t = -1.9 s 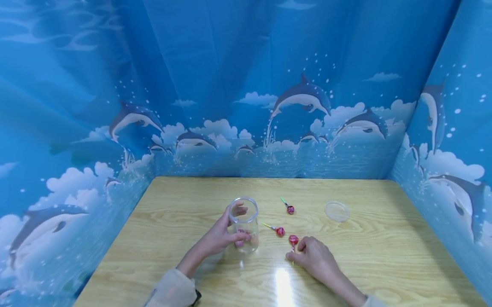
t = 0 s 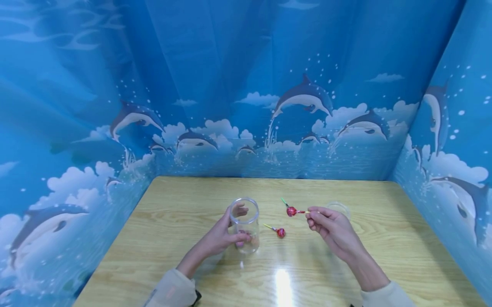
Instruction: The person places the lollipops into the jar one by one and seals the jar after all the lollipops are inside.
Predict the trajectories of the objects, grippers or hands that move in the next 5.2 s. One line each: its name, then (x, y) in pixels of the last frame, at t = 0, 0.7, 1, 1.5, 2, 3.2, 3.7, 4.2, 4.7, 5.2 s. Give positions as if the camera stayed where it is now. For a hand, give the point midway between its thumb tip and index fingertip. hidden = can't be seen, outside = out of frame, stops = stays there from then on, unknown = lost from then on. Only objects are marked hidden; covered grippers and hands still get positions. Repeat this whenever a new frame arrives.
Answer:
red lollipop with orange stick: (294, 211) (272, 200) (265, 199) (248, 201) (244, 204) (248, 231) stops
right hand: (308, 213) (287, 200) (279, 199) (264, 199) (255, 197) (263, 193) (284, 195) (297, 198) (297, 200) (293, 204)

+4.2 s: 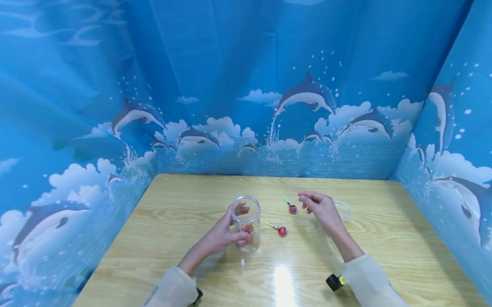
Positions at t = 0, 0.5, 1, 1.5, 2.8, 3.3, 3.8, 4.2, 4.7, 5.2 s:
dark red lollipop with green stick: (291, 207) (291, 207) (292, 208) (291, 215) (288, 216) (296, 215) (305, 205) (306, 200) (296, 198) (282, 197)
right hand: (299, 196) (299, 199) (295, 203) (294, 212) (297, 215) (307, 212) (318, 206) (319, 201) (311, 199) (297, 197)

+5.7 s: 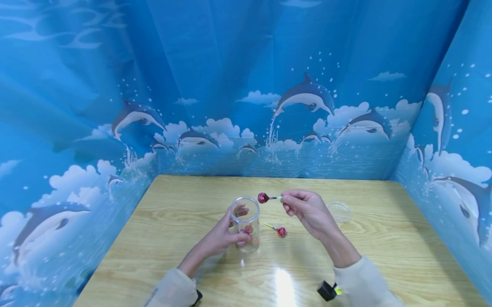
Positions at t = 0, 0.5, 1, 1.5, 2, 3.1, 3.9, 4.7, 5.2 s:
dark red lollipop with green stick: (266, 198) (253, 200) (246, 203) (246, 212) hidden hidden hidden hidden hidden
red lollipop with yellow stick: (280, 231) (280, 231) (280, 231) (280, 231) (280, 231) (280, 231) (279, 233) (276, 244) (275, 244)
right hand: (281, 197) (268, 198) (257, 196) (249, 199) (257, 194) (287, 219) (283, 229) (281, 239) (274, 231)

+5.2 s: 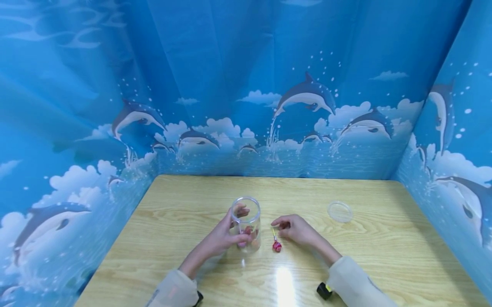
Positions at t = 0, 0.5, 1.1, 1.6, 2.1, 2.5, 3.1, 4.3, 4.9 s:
red lollipop with yellow stick: (276, 244) (273, 245) (278, 233) (287, 220) (291, 208) (283, 203) (267, 201) (247, 204) (248, 210)
right hand: (275, 231) (274, 234) (289, 230) (300, 221) (306, 210) (299, 206) (283, 202) (261, 202) (251, 199)

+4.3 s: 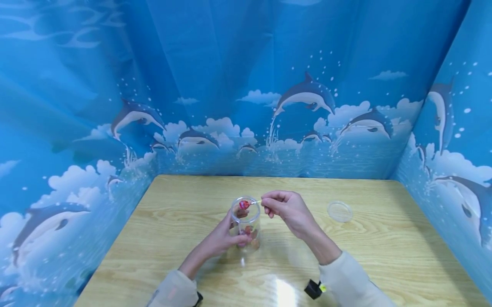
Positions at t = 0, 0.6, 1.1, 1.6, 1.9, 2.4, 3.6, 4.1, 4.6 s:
right hand: (261, 201) (250, 198) (253, 197) (282, 194) (308, 194) (334, 198) (345, 210) (342, 212) (339, 212)

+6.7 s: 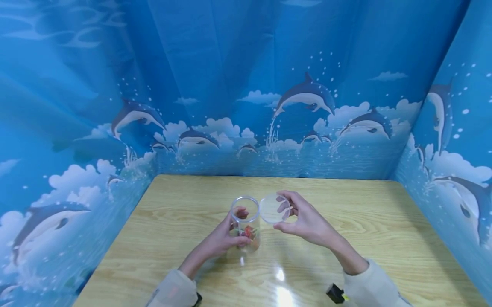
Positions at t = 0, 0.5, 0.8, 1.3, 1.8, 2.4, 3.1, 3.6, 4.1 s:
clear round plastic lid: (275, 209) (275, 208) (275, 206) (265, 200) (248, 203) (245, 208) stops
right hand: (276, 210) (276, 210) (275, 208) (261, 200) (246, 203) stops

